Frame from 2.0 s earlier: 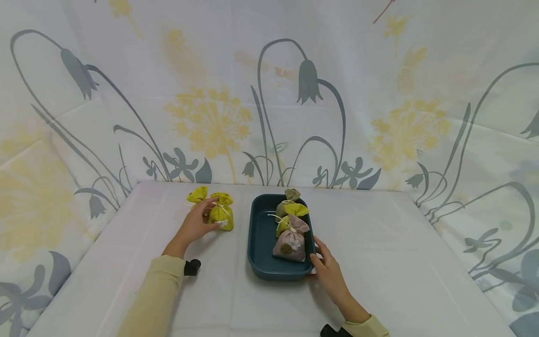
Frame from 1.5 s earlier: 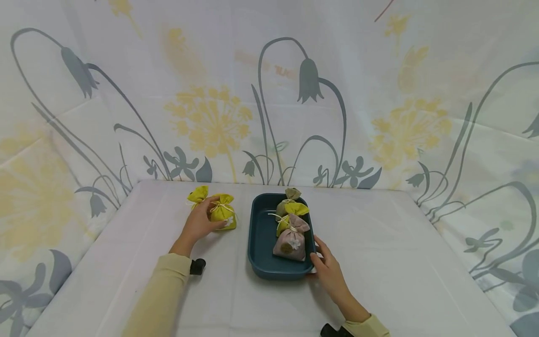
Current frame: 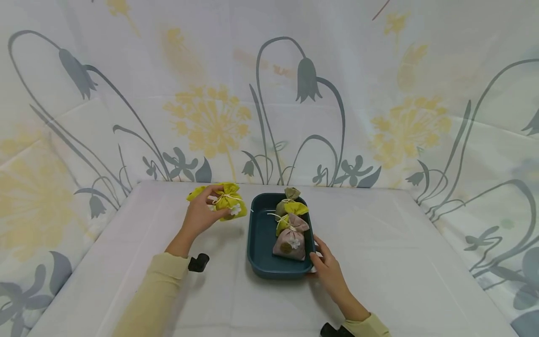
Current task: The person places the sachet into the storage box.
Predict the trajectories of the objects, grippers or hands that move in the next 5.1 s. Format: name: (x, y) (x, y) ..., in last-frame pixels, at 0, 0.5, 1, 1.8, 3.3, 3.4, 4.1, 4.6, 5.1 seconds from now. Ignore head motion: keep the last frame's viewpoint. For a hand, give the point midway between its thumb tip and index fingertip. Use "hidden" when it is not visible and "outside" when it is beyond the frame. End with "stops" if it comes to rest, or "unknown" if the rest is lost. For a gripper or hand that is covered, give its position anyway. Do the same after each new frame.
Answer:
yellow drawstring sachet: (230, 202) (254, 197) (268, 196) (272, 209) stops
yellow drawstring sachet: (195, 196) (195, 196) (195, 196) (195, 196) (195, 196) (195, 196) (203, 204) stops
left hand: (231, 199) (254, 193) (270, 193) (270, 206) (242, 200) (237, 201) (204, 204) stops

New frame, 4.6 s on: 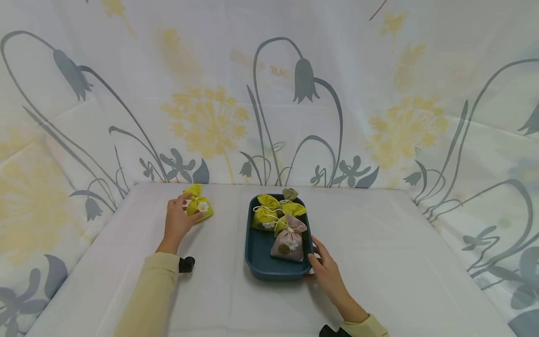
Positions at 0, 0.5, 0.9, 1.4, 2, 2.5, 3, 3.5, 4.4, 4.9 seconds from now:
yellow drawstring sachet: (199, 205) (199, 205) (200, 207) (201, 208) (208, 206) (235, 205) (266, 215) (271, 224) (268, 232) (266, 232)
left hand: (200, 204) (198, 204) (200, 206) (201, 207) (208, 207) (235, 206) (266, 215) (271, 223) (268, 230) (265, 224)

